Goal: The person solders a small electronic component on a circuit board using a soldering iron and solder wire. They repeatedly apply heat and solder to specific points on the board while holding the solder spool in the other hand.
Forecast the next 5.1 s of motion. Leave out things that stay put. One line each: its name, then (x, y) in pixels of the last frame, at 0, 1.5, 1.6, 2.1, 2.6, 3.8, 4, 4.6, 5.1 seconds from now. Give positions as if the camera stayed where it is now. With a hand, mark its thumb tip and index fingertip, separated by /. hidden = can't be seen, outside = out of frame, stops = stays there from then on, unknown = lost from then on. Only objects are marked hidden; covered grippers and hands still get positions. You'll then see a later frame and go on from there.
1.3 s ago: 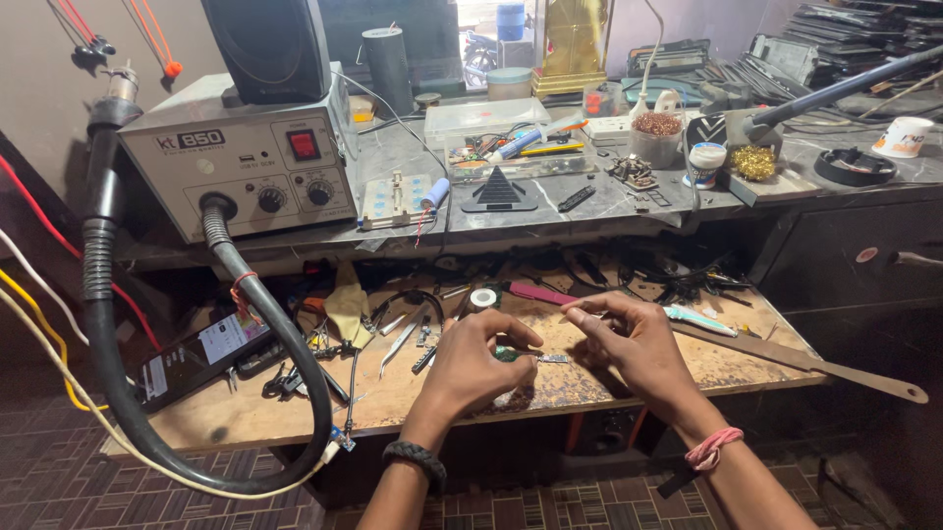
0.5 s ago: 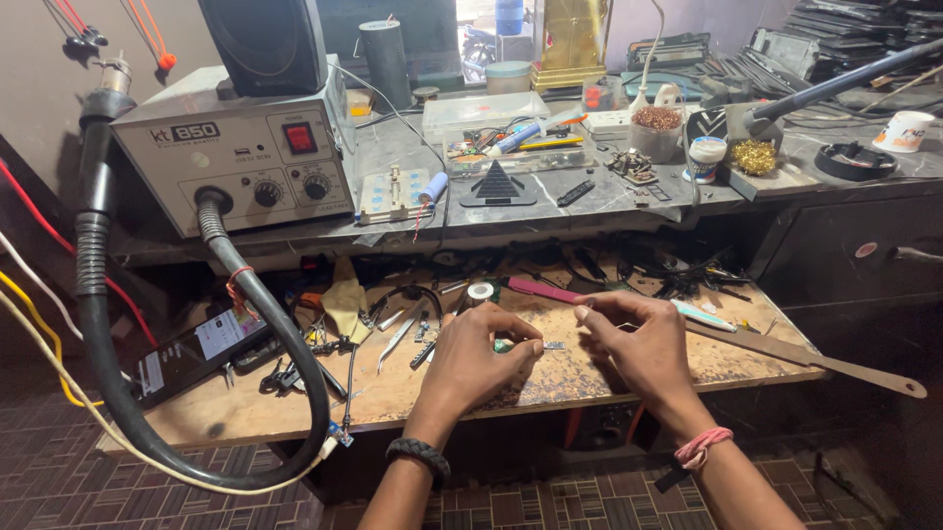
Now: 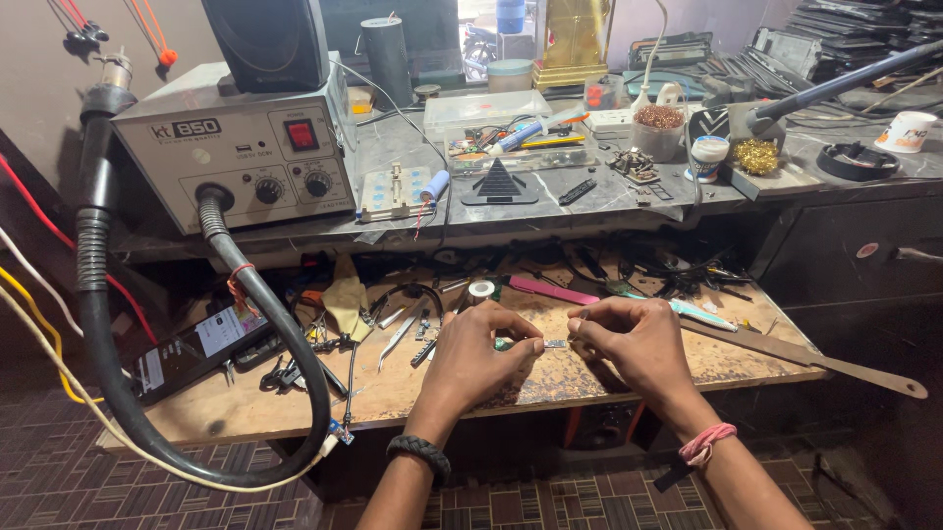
narrow circuit board strip: (551, 343) (541, 334) (539, 329) (537, 324) (529, 315) stops
left hand: (543, 346)/(533, 344) (534, 332)/(529, 327) (532, 329)/(529, 321) (519, 331)/(530, 318) (523, 338)/(526, 332) (427, 272)/(423, 274) (515, 332)/(508, 311) (519, 354)/(516, 324) (501, 469)/(493, 460)
right hand: (574, 324)/(573, 322) (580, 307)/(574, 314) (586, 297)/(577, 309) (577, 307)/(571, 306) (576, 307)/(567, 301) (578, 305)/(572, 303) (574, 301)/(572, 298) (571, 312)/(565, 315) (567, 326)/(559, 328)

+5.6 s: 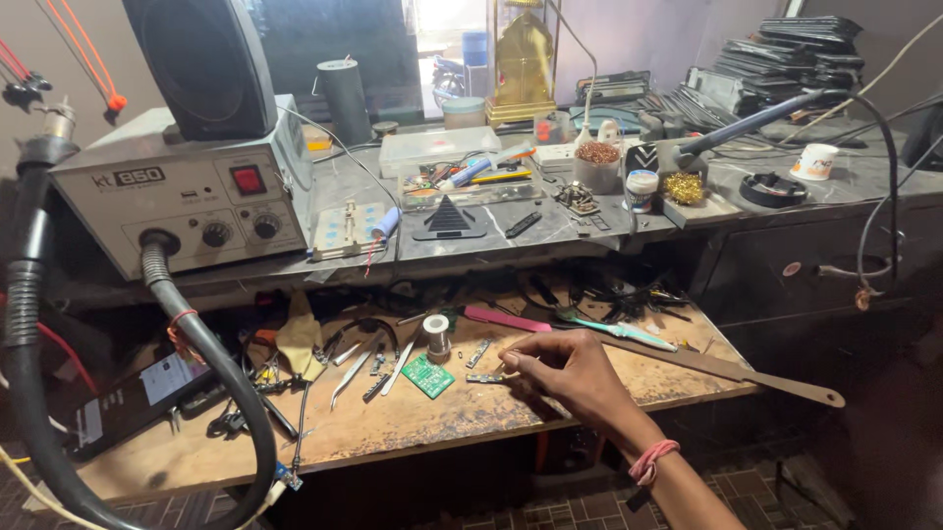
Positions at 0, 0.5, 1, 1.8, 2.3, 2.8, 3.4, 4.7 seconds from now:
right hand: (510, 360)/(508, 360) (512, 360)/(505, 360) (520, 344)/(513, 347) (515, 346)/(512, 349) stops

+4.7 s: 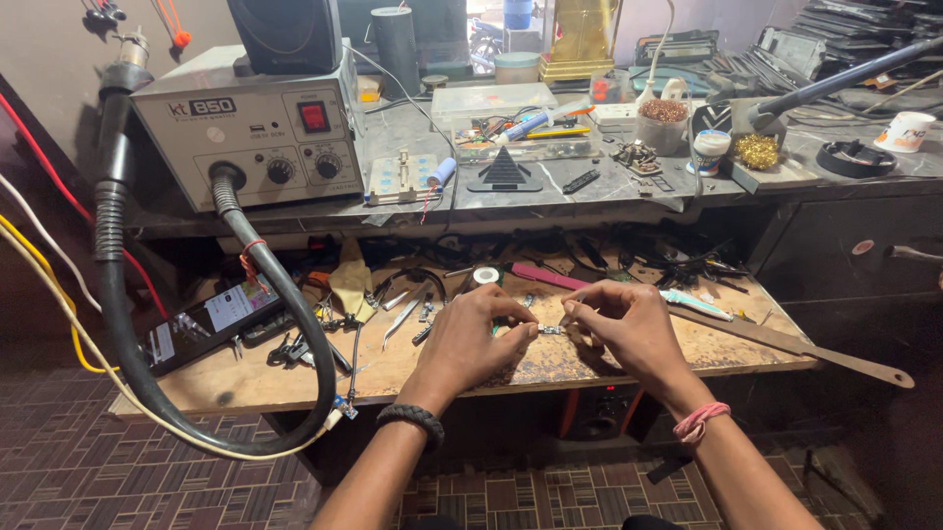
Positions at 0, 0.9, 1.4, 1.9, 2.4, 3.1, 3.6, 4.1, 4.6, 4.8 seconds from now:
blue soldering iron: (843, 79) (843, 79) (843, 79) (848, 70) (834, 228) (648, 264) (655, 264) (654, 291) (665, 302) (669, 302)
right hand: (568, 307)/(565, 308) (622, 276)/(618, 264) (796, 118)/(865, 105) (857, 39)/(846, 50) (886, 256)/(870, 255) (609, 259)/(609, 248) (624, 258)/(617, 254) (647, 277)/(612, 278) (619, 311)/(597, 310) (607, 312)/(598, 315)

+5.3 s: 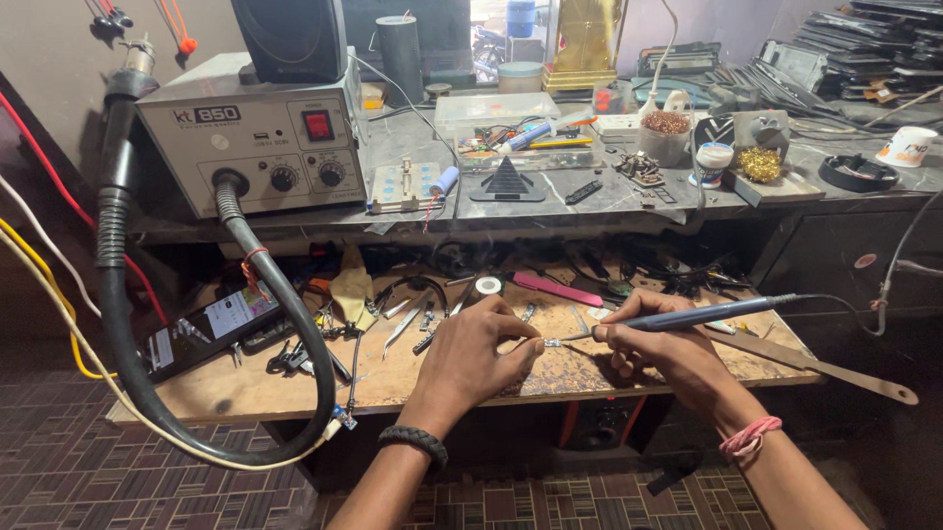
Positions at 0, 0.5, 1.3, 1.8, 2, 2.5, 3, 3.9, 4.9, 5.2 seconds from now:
blue soldering iron: (678, 318) (674, 321) (677, 323) (680, 323) (678, 322) (676, 317) (678, 325) (687, 325) (673, 348) (682, 347)
white solder wire spool: (488, 289) (488, 289) (488, 289) (488, 289) (488, 289) (488, 289) (488, 289) (488, 289) (538, 325) (544, 330)
left hand: (541, 346)/(534, 338) (540, 344)/(536, 336) (544, 348)/(540, 339) (542, 351)/(537, 338) (543, 350)/(538, 337) (543, 349)/(537, 337) (542, 348)/(536, 335) (455, 286)/(451, 271) (549, 340)/(541, 303) (552, 348)/(549, 311)
right hand: (607, 332)/(610, 332) (605, 333)/(607, 333) (606, 334)/(608, 335) (610, 332)/(612, 333) (607, 335)/(610, 334) (608, 321)/(601, 315) (606, 327)/(602, 321) (607, 320)/(604, 316) (580, 355)/(581, 303) (578, 345)/(574, 315)

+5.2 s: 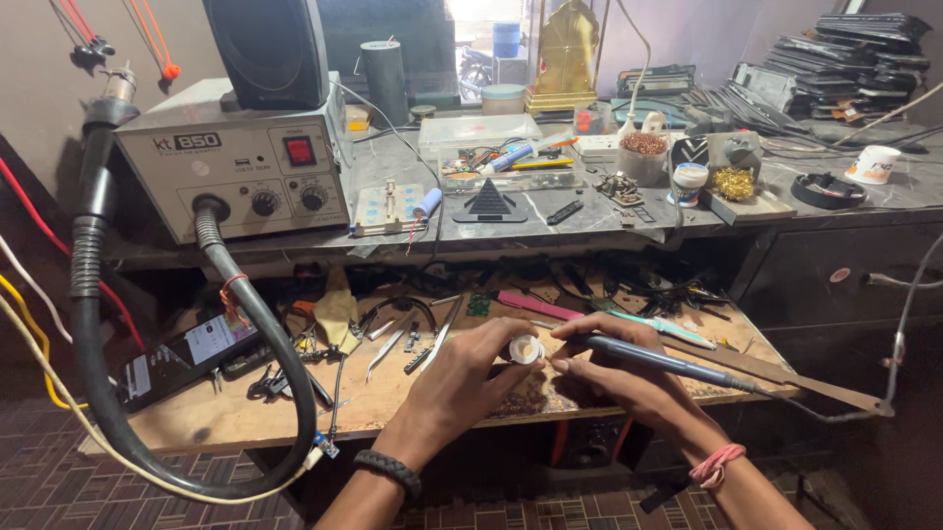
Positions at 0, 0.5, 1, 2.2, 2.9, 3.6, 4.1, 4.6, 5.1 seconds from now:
blue soldering iron: (660, 362) (668, 351) (681, 336) (672, 343) (668, 340) stops
white solder wire spool: (523, 350) (521, 322) (509, 329) (491, 330) (503, 339) stops
left hand: (534, 366)/(530, 329) (514, 339)/(508, 321) (509, 346)/(498, 336) (517, 342)/(509, 335) (522, 353)/(512, 344) (519, 355)/(512, 343) (523, 354)/(512, 345) (522, 353)/(511, 345) (515, 360)/(513, 346)
right hand: (560, 362)/(556, 332) (574, 345)/(573, 317) (635, 307)/(600, 302) (598, 326)/(587, 327) (585, 351)/(589, 346) stops

